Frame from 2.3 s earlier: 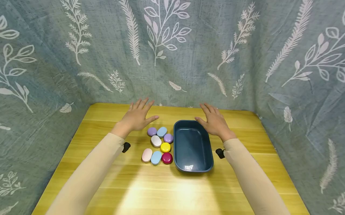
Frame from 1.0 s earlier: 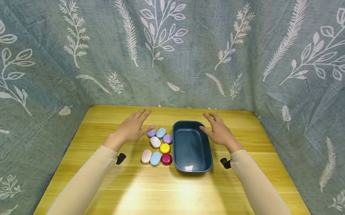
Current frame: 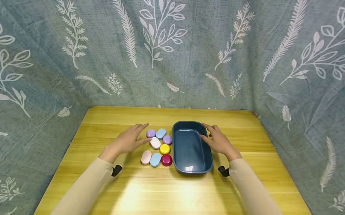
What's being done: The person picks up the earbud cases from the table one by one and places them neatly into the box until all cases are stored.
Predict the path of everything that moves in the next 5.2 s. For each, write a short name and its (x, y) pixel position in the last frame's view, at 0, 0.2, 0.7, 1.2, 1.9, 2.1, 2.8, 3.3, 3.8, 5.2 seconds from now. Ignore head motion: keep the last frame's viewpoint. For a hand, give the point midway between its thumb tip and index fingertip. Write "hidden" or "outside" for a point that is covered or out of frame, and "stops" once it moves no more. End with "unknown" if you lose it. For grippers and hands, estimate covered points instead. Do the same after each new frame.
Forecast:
pale pink oval earbud case: (146, 157) (146, 157) (146, 157) (146, 157) (146, 157) (146, 156) (146, 157) (145, 154) (148, 149) (159, 142)
left hand: (155, 131) (154, 134) (154, 140) (154, 148) (154, 153) (154, 154) (153, 155) (152, 153) (156, 148) (166, 142)
right hand: (204, 128) (204, 130) (204, 133) (204, 134) (205, 135) stops

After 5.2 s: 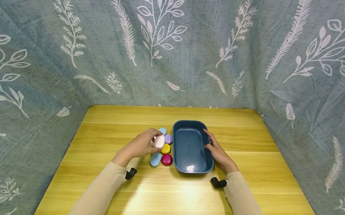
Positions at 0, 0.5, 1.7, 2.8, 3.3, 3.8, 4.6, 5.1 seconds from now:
pale pink oval earbud case: (160, 142) (166, 141) (178, 141) (183, 148) (183, 151) (183, 153) (183, 156) (183, 158)
left hand: (166, 142) (172, 140) (185, 140) (188, 148) (189, 150) (189, 151) (189, 155) (188, 157)

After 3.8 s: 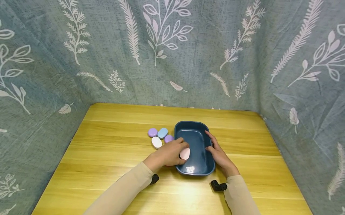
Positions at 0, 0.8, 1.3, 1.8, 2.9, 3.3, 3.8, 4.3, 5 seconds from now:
left hand: (191, 152) (190, 156) (189, 158) (189, 159) (192, 158) (192, 155) (190, 149) (183, 143) (173, 141)

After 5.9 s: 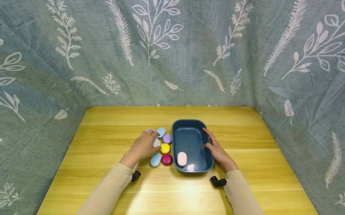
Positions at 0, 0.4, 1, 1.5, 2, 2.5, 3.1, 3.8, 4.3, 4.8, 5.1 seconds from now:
white oval earbud case: (156, 142) (156, 142) (157, 143) (157, 143) (156, 143) (156, 142) (157, 141) (162, 139) (166, 140) (171, 143) (174, 144)
left hand: (165, 140) (164, 140) (164, 141) (163, 142) (163, 142) (163, 141) (164, 140) (168, 138) (173, 139) (178, 141) (181, 143)

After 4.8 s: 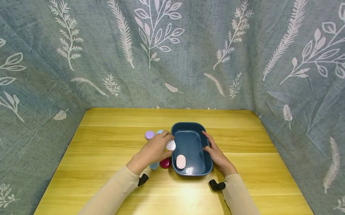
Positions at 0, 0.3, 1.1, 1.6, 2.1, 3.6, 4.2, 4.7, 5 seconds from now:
white oval earbud case: (171, 145) (173, 146) (180, 153) (184, 157) (187, 158) (191, 163) stops
left hand: (177, 144) (180, 145) (186, 152) (190, 155) (193, 157) (197, 161) stops

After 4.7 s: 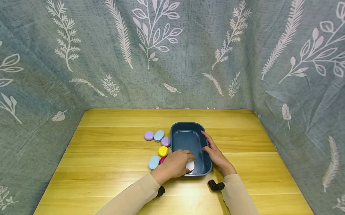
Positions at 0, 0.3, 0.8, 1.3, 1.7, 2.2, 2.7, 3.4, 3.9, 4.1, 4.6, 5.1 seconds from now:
left hand: (196, 163) (196, 163) (196, 163) (196, 162) (195, 160) (193, 157) (177, 152) (162, 157) (161, 161) stops

